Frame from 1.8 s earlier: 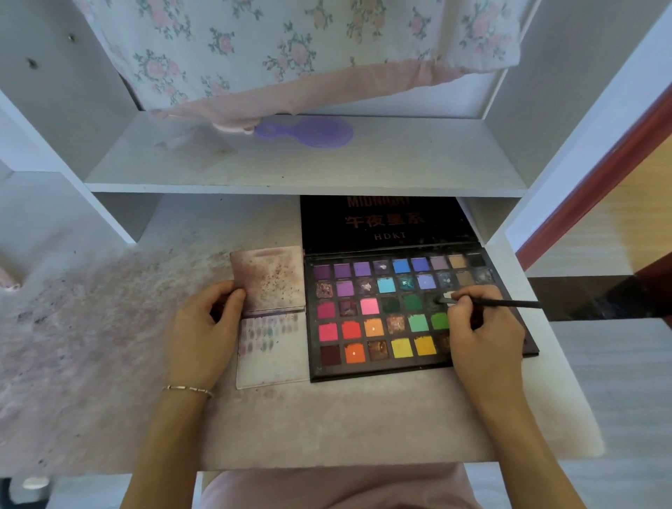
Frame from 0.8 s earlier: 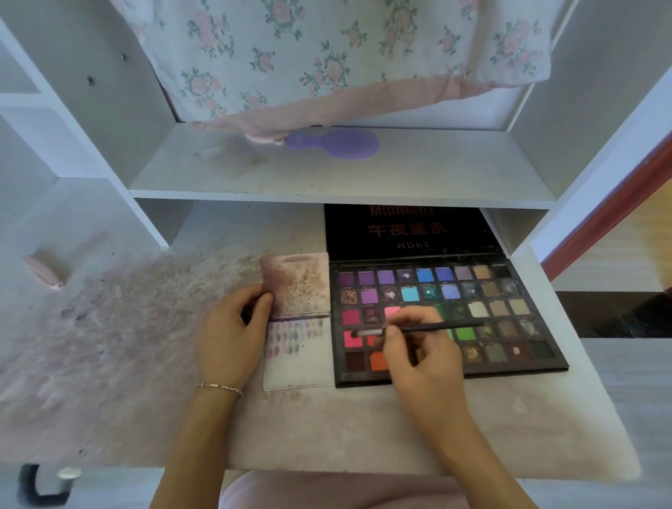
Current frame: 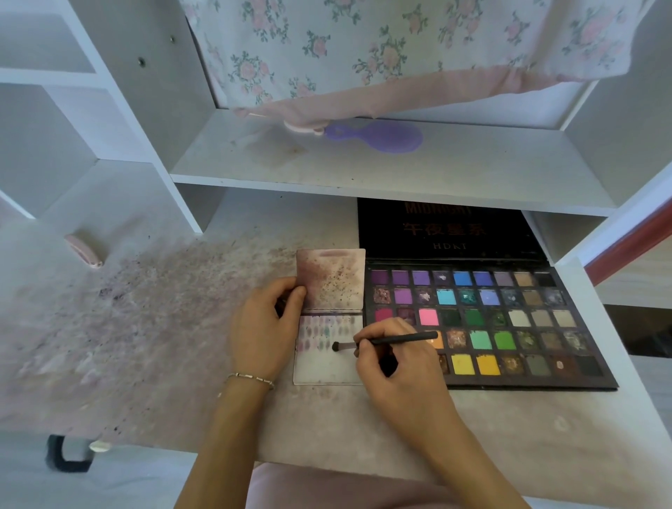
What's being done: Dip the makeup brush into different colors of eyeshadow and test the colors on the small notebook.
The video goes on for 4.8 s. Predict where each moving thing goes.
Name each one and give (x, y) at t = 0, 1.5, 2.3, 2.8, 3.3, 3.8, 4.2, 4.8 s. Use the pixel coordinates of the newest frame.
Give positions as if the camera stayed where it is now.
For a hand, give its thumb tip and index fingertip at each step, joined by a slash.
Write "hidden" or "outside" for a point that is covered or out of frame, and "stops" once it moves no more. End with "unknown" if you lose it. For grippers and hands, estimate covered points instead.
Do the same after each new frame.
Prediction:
black makeup brush: (384, 340) (385, 337) (532, 361) (572, 356) (583, 366) (437, 360) (397, 354) (394, 358)
right hand: (356, 340)/(350, 337) (360, 337)/(350, 331) (492, 334)/(495, 327) (540, 335)/(536, 329) (542, 339)/(546, 340) (399, 343)/(399, 343) (366, 346)/(361, 346) (365, 351)/(360, 352)

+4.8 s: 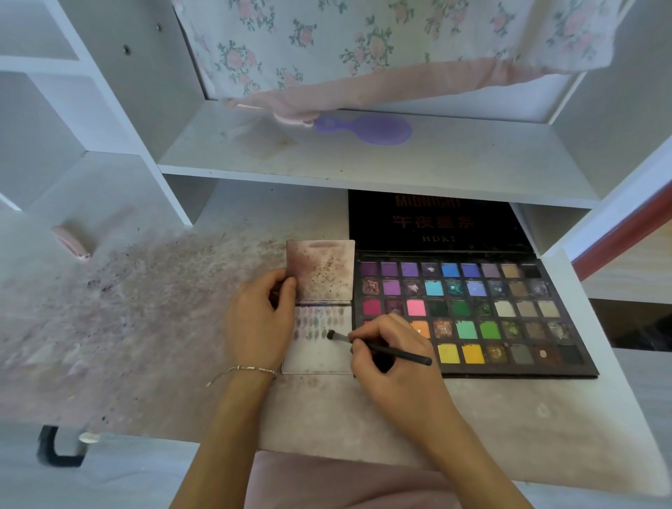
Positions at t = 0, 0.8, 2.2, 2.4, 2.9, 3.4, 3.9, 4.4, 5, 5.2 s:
black makeup brush: (380, 347) (385, 343) (584, 334) (584, 334) (585, 336) (491, 339) (389, 330) (385, 333) stops
right hand: (352, 340)/(347, 342) (355, 331)/(351, 333) (550, 310)/(546, 315) (550, 311)/(548, 317) (549, 312)/(549, 317) (449, 322)/(451, 321) (357, 325)/(353, 332) (354, 328)/(351, 331) stops

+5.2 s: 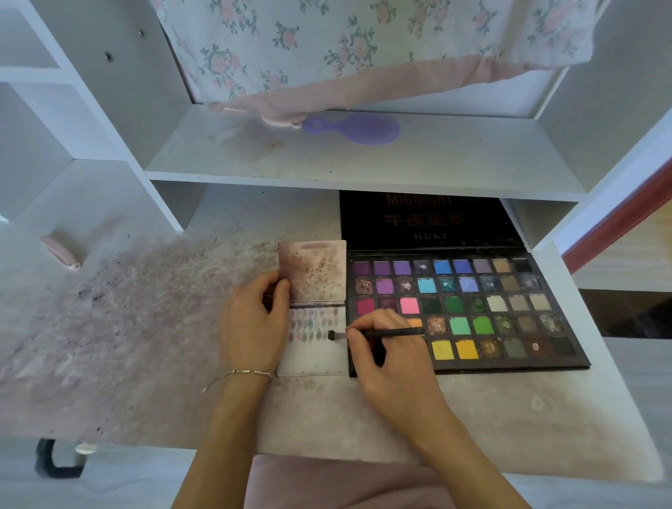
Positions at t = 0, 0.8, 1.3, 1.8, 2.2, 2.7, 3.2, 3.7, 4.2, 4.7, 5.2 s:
black makeup brush: (376, 333) (410, 325) (474, 333) (596, 343) (581, 336) (582, 336) (497, 349) (392, 324) (387, 324) stops
right hand: (346, 330)/(344, 332) (374, 310)/(365, 303) (439, 316)/(433, 309) (565, 312)/(565, 303) (553, 314)/(555, 312) (554, 314)/(556, 312) (455, 329)/(459, 326) (367, 323)/(354, 322) (360, 321)/(353, 326) stops

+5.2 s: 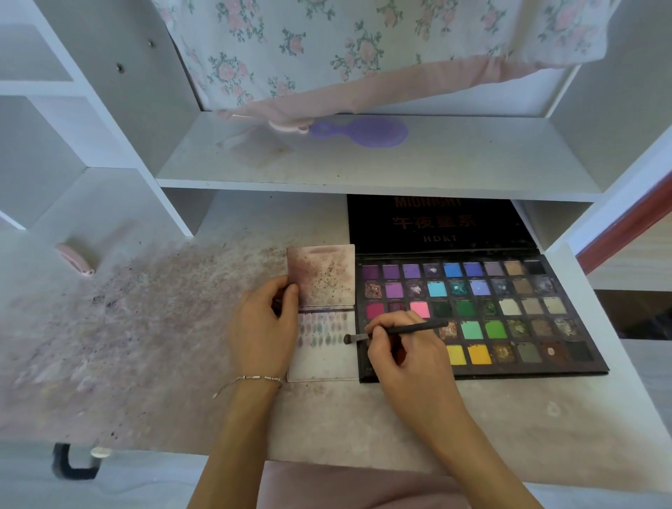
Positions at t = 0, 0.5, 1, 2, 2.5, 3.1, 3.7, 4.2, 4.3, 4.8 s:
black makeup brush: (396, 331) (428, 327) (468, 354) (440, 353) (439, 349) (432, 351) (439, 353) (350, 349) (348, 348) (343, 351)
right hand: (369, 328)/(363, 331) (399, 314)/(383, 308) (443, 344)/(423, 354) (402, 345)/(396, 342) (401, 344)/(394, 346) (396, 348)/(388, 350) (400, 346)/(390, 350) (328, 352)/(317, 348) (329, 350)/(315, 346) (325, 354)/(314, 355)

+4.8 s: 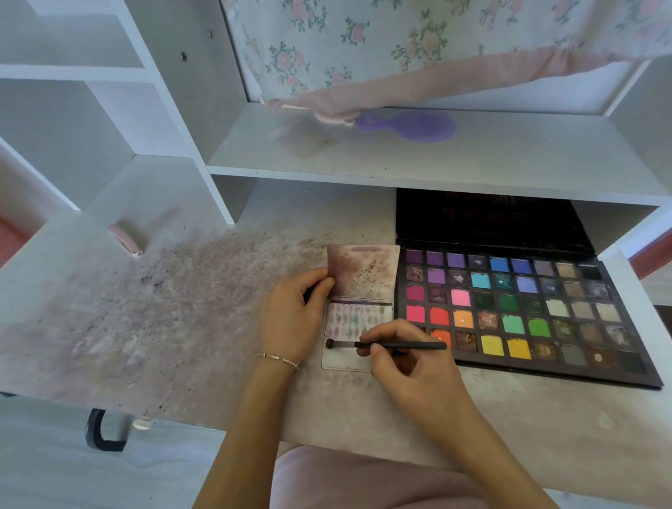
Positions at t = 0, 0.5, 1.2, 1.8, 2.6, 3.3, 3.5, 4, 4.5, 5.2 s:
black makeup brush: (385, 344) (385, 344) (386, 346) (432, 340) (507, 342) (512, 343) (520, 341) (413, 342) (391, 340) (389, 343)
right hand: (366, 346)/(357, 346) (366, 348)/(357, 347) (366, 349)/(357, 346) (406, 338)/(396, 332) (474, 335)/(457, 333) (479, 337)/(465, 341) (487, 332)/(473, 333) (384, 342)/(382, 344) (370, 340)/(359, 338) (370, 344)/(358, 341)

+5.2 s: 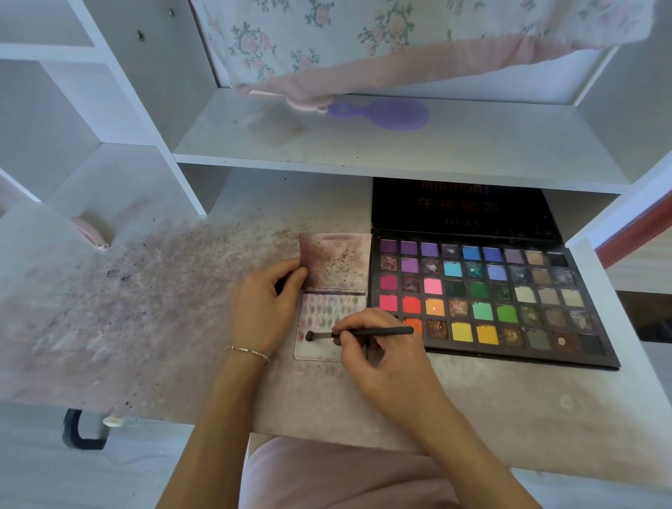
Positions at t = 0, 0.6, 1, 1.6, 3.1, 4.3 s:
black makeup brush: (360, 333) (360, 333) (386, 322) (489, 338) (517, 331) (365, 329)
right hand: (341, 333)/(329, 331) (340, 335)/(330, 333) (361, 316)/(345, 307) (449, 315)/(450, 300) (472, 327)/(468, 324) (342, 332)/(342, 337)

